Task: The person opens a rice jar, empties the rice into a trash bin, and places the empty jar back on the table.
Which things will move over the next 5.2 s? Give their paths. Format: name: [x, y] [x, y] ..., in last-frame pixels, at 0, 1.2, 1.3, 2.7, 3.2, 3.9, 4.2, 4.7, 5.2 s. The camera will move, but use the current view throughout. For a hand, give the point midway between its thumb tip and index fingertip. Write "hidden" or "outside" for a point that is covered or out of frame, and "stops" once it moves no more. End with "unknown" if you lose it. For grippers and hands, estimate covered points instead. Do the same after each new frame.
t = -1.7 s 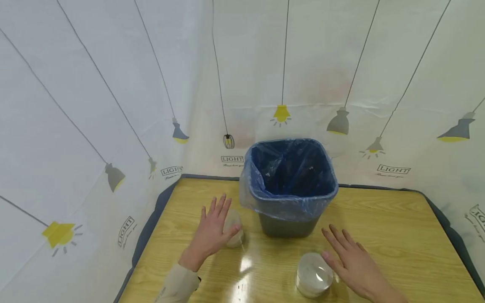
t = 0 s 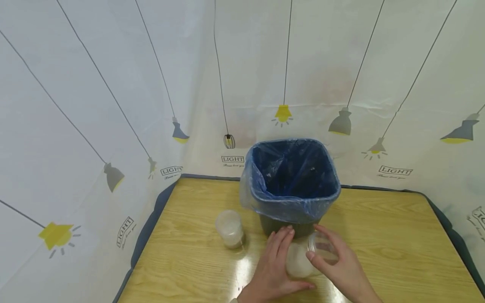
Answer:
wide clear plastic rice jar: [304, 258] [303, 241] [303, 239] [299, 242] [301, 240] [300, 239] [299, 239] [297, 240] [301, 238]
clear round jar lid: [322, 248] [322, 234] [321, 233] [313, 234] [316, 233] [317, 233] [316, 234] [315, 235] [319, 232]
left hand: [301, 254] [304, 233] stops
right hand: [308, 234] [308, 218] [309, 216] [301, 225] [309, 219] [305, 224] [306, 230] [308, 235] [307, 220]

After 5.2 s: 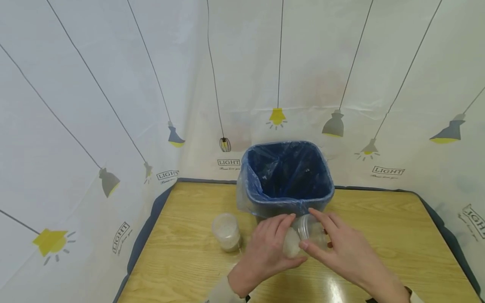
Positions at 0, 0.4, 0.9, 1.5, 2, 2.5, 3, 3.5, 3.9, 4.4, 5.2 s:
clear round jar lid: [314, 232] [313, 235] [313, 236] [315, 232] [314, 236] [314, 230] [312, 235] [311, 229] [314, 229] [312, 231] [330, 231]
right hand: [302, 221] [301, 230] [307, 237] [304, 222] [306, 236] [307, 216] [304, 232] [304, 222] [301, 220] [302, 229] [320, 224]

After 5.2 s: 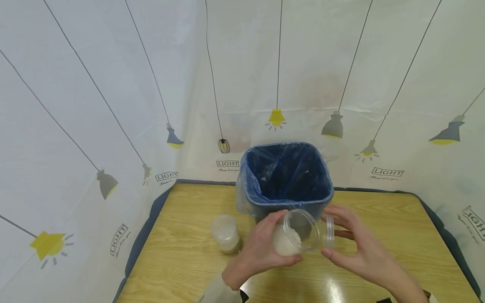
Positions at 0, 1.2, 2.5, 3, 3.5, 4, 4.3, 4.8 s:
wide clear plastic rice jar: [294, 235] [288, 232] [286, 231] [285, 229] [271, 228] [244, 196] [241, 172] [248, 168]
clear round jar lid: [330, 233] [346, 263] [350, 268] stops
left hand: [292, 231] [287, 229] [286, 227] [284, 226] [270, 226] [246, 195] [242, 172] [248, 167]
right hand: [319, 226] [332, 259] [327, 176] [322, 177] stops

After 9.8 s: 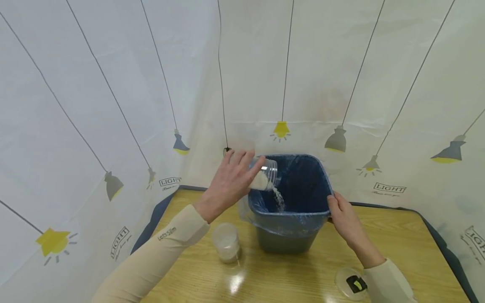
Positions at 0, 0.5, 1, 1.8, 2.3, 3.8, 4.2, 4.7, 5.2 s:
wide clear plastic rice jar: [261, 174] [259, 175] [261, 176] [262, 176] [262, 177] [272, 180] [273, 180] [270, 178] [239, 171]
left hand: [256, 170] [254, 170] [253, 167] [254, 167] [254, 168] [270, 173] [271, 176] [264, 171] [240, 170]

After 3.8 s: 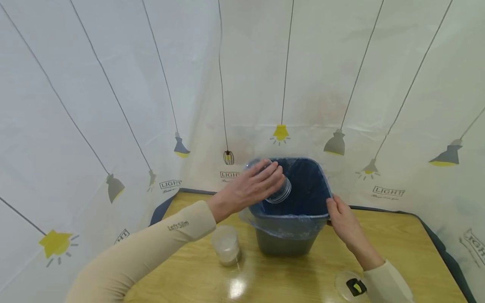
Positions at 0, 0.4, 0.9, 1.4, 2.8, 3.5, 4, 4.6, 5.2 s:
wide clear plastic rice jar: [272, 183] [273, 183] [270, 180] [240, 174] [192, 234] stops
left hand: [270, 176] [271, 179] [264, 173] [240, 173] [197, 233] [190, 225] [219, 226] [227, 232] [229, 241]
right hand: [322, 192] [324, 193] [323, 193] [322, 193] [323, 192] [331, 197] [341, 203] [346, 218] [343, 225]

